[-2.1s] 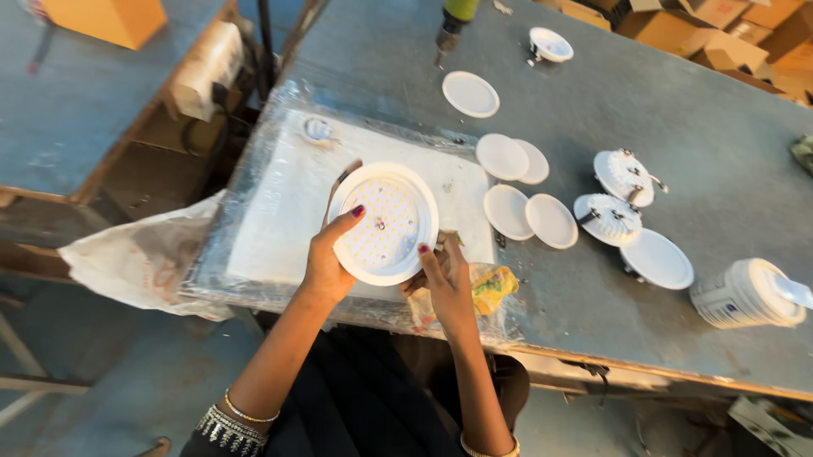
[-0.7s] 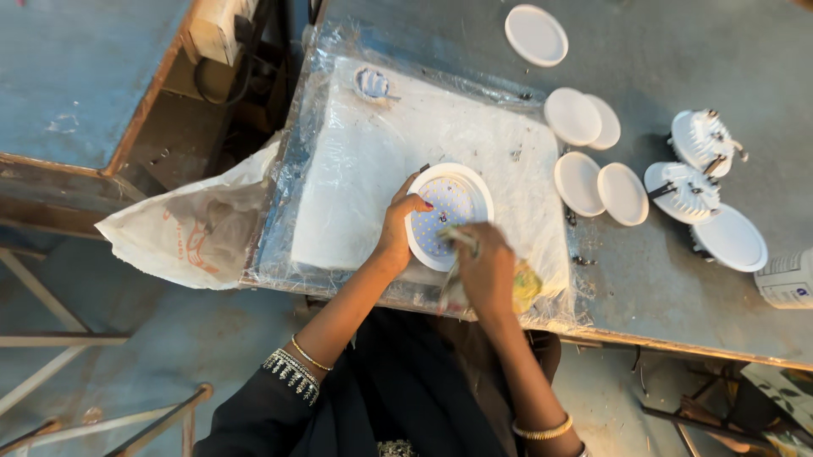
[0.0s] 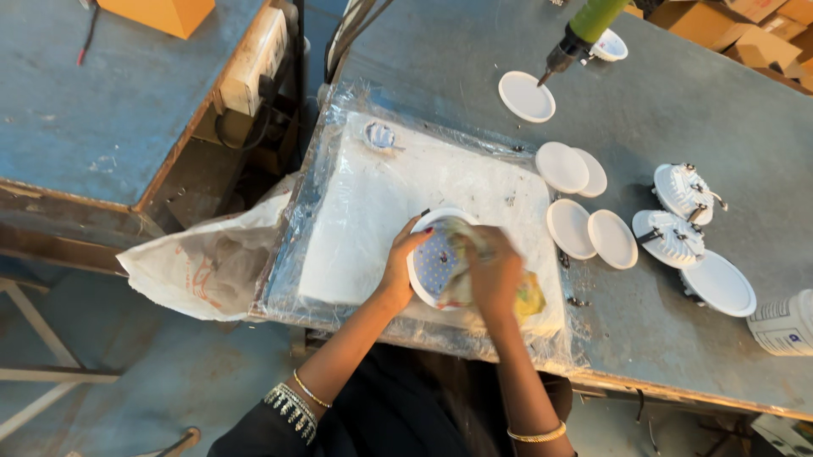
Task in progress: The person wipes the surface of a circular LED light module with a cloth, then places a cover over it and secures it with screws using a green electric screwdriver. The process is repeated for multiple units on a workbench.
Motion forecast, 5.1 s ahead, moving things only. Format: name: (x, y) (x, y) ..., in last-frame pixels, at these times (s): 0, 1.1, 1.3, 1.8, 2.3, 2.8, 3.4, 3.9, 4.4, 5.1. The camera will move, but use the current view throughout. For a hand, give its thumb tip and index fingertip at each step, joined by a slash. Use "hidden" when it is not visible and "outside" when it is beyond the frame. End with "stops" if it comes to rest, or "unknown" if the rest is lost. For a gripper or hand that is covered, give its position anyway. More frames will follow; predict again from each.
round white LED light module: (440, 258) (430, 267) (435, 264) (428, 269) (429, 270) (434, 272) (437, 270) (439, 270) (434, 267) (415, 266)
yellow-green cloth: (498, 279) (503, 272) (490, 275) (516, 256) (525, 260) (531, 281) (541, 272) (531, 294) (540, 285) (677, 293)
left hand: (426, 233)/(436, 213) (411, 265)/(426, 234) (415, 259)/(424, 233) (409, 263)/(420, 234) (412, 267)/(425, 236) (413, 270)/(425, 237) (419, 259)/(426, 235) (416, 251)/(424, 232) (410, 242)/(420, 226) (387, 234)/(396, 222)
right hand: (467, 243)/(472, 229) (443, 267)/(440, 243) (444, 283)/(437, 260) (438, 259)/(436, 233) (441, 261)/(438, 235) (458, 279)/(455, 244) (463, 274)/(459, 242) (522, 291)/(515, 275) (485, 315)/(508, 283) (601, 291)/(638, 276)

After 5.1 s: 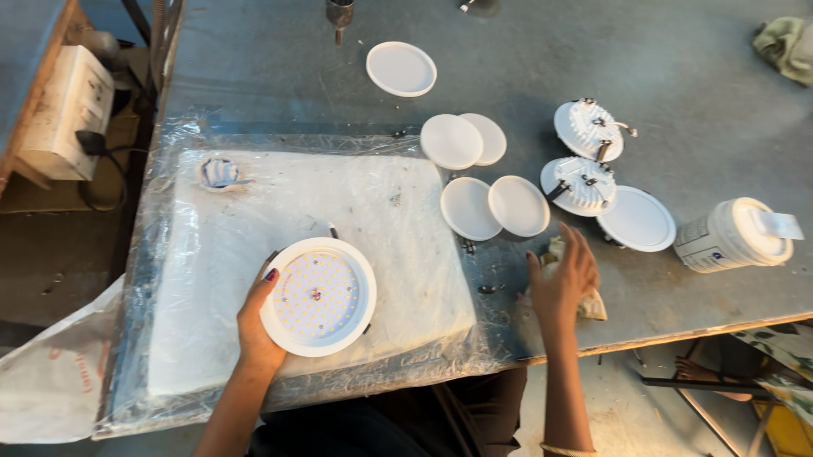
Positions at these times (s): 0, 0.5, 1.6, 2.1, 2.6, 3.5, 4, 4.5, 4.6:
round white LED light module: (318, 296) (321, 295) (354, 311) (369, 310) (387, 328) (374, 308) (348, 300) (350, 291) (351, 290)
round white diffuser cover: (518, 206) (553, 240) (402, 329) (390, 363) (389, 373) (382, 319) (347, 301) (349, 292) (350, 292)
left hand: (270, 276)/(288, 254) (274, 274)/(296, 250) (338, 318)/(359, 274) (369, 330)/(381, 294) (398, 365)/(410, 318) (389, 345)/(393, 290) (321, 286)/(323, 254) (325, 275)/(326, 250) (328, 276)/(327, 250)
right hand: (528, 257)/(559, 232) (580, 253)/(592, 244) (437, 339)/(415, 309) (442, 378)/(431, 378) (434, 370)/(428, 367) (392, 324)/(407, 302) (394, 311)/(396, 279) (392, 304)/(394, 280) (394, 303)/(396, 278)

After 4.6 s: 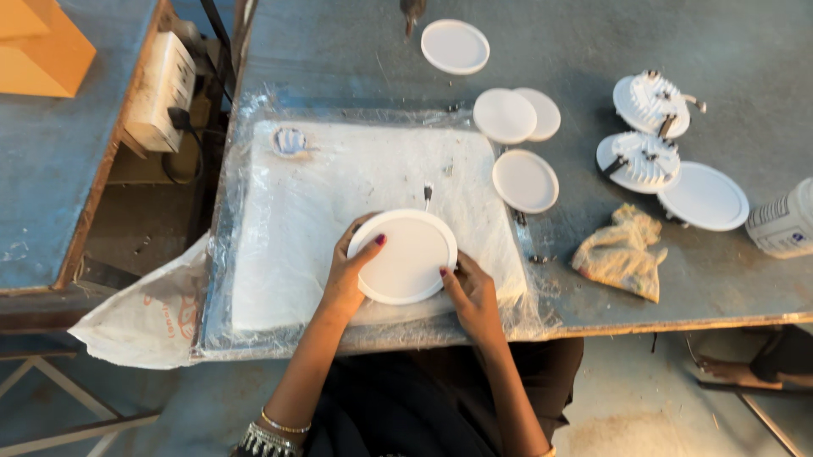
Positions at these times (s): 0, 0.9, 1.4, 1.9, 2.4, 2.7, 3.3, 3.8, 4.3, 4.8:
round white LED light module: (403, 256) (404, 253) (416, 264) (443, 299) (437, 295) (436, 296) (441, 297) (449, 291) (448, 292) (451, 303)
round white diffuser cover: (403, 256) (404, 253) (421, 272) (447, 313) (441, 309) (439, 311) (445, 309) (451, 303) (450, 304) (454, 319)
left hand: (383, 240)/(381, 217) (385, 238)/(383, 215) (414, 283)/(422, 249) (447, 318)/(463, 237) (441, 316)/(428, 230) (440, 315)/(419, 263) (447, 315)/(449, 277) (450, 311)/(450, 278) (450, 310)/(450, 280) (456, 323)/(467, 289)
right hand: (443, 271)/(444, 248) (446, 267)/(448, 244) (457, 272)/(465, 236) (454, 286)/(449, 269) (436, 251)/(447, 277) (433, 252)/(447, 276) (440, 251)/(457, 277) (462, 179)/(457, 172) (467, 173)/(465, 170) (482, 308)/(472, 302)

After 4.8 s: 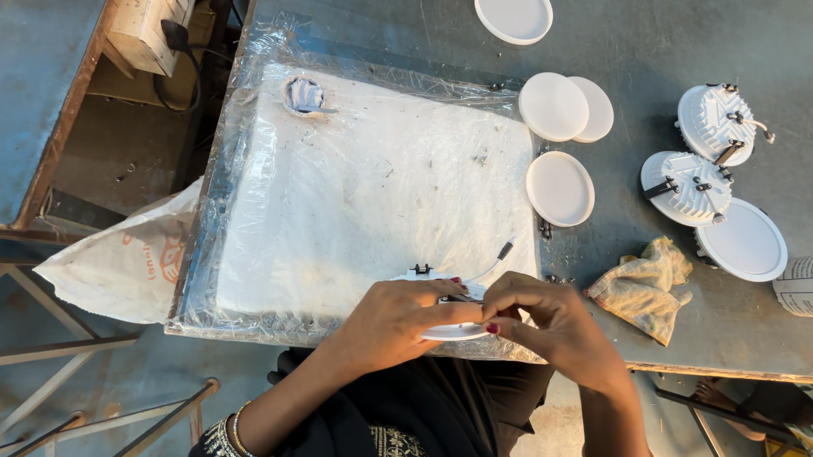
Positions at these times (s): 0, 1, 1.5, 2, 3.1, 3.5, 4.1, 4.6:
round white LED light module: (457, 317) (471, 315) (477, 305) (481, 301) (481, 306) (480, 308) (474, 292) (433, 240)
round white diffuser cover: (457, 335) (472, 329) (477, 318) (482, 312) hidden hidden hidden (433, 240)
green electric screwdriver: outside outside outside hidden (638, 310) (649, 322) (660, 300) outside
left hand: (458, 337)/(479, 310) (465, 322)/(501, 303) (470, 322)/(493, 294) (473, 320)/(501, 284) (479, 319)/(508, 283) (482, 320)/(511, 279) (482, 308)/(505, 261) (393, 224)/(390, 193)
right hand: (489, 329)/(480, 320) (493, 326)/(495, 311) outside unknown

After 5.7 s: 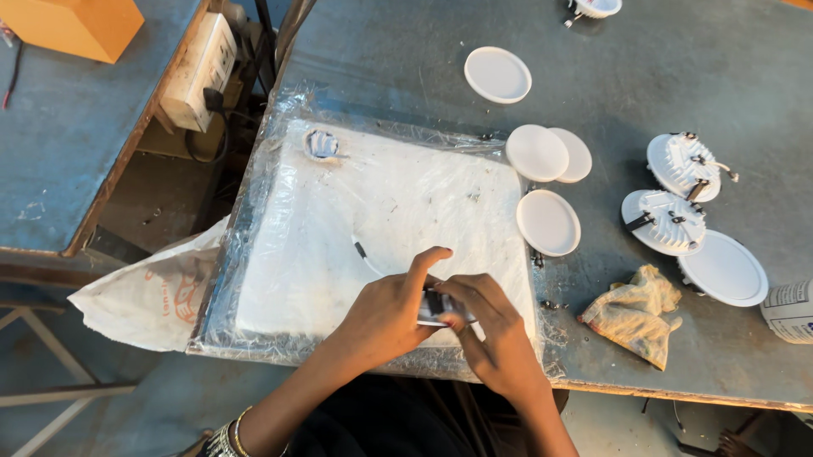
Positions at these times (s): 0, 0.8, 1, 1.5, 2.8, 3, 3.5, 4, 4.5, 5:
round white LED light module: (441, 306) (462, 321) (468, 323) (473, 321) (477, 327) (479, 325) (482, 322) (486, 326) (489, 318) (487, 314)
left hand: (445, 320)/(441, 252) (461, 334)/(477, 305) (465, 335)/(485, 305) (469, 332)/(488, 301) (479, 335)/(504, 300) (482, 333)/(507, 295) (486, 328)/(507, 295) (481, 330)/(520, 297) (491, 328)/(515, 292) (483, 330)/(506, 294)
right hand: (444, 317)/(442, 284) (504, 244)/(479, 267) (509, 190)/(496, 188) (488, 189)/(488, 187) (502, 332)/(495, 323) (502, 326)/(494, 316) (508, 321)/(501, 310) (507, 325)/(509, 315) (516, 319)/(508, 302) outside

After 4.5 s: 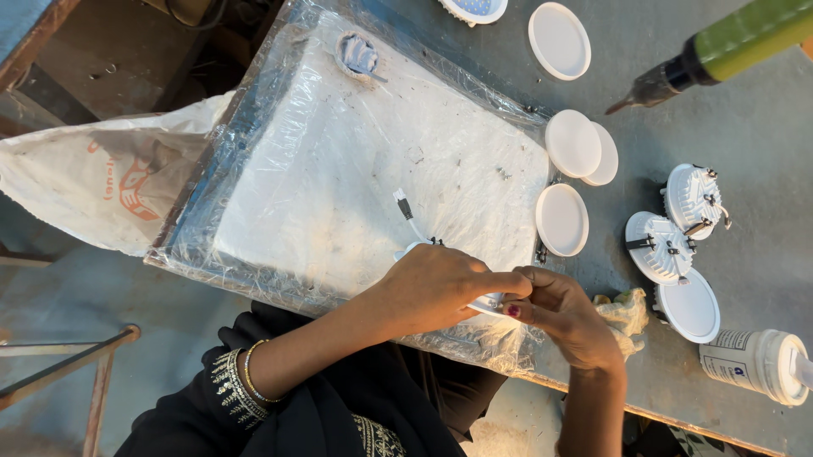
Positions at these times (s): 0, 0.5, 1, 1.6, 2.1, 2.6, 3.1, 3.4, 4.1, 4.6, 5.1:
round white LED light module: (488, 303) (488, 299) (482, 295) (489, 293) (492, 297) (500, 297) (501, 300) (495, 300) (463, 260) (487, 221) (679, 231)
round white diffuser cover: hidden hidden hidden hidden hidden hidden hidden hidden (465, 273) (487, 221) (682, 229)
green electric screwdriver: (737, 44) (737, 44) outside (691, 335) (687, 327) (677, 325) (671, 331) (665, 336) (736, 223) outside outside
left hand: (485, 313)/(525, 287) (477, 313)/(516, 286) (477, 303)/(506, 284) (481, 305)/(517, 280) (484, 313)/(518, 283) (488, 307)/(531, 280) (492, 306)/(532, 279) (488, 310)/(530, 281) (473, 286)/(489, 212) (464, 149)/(482, 165) (484, 169)/(501, 179)
right hand: (510, 309)/(504, 289) outside outside outside/(786, 343) (810, 440)/(732, 302) (791, 407)/(713, 309) (793, 406)/(711, 308) (760, 432)/(715, 318) outside (586, 183)/(585, 165) (711, 265)/(684, 256)

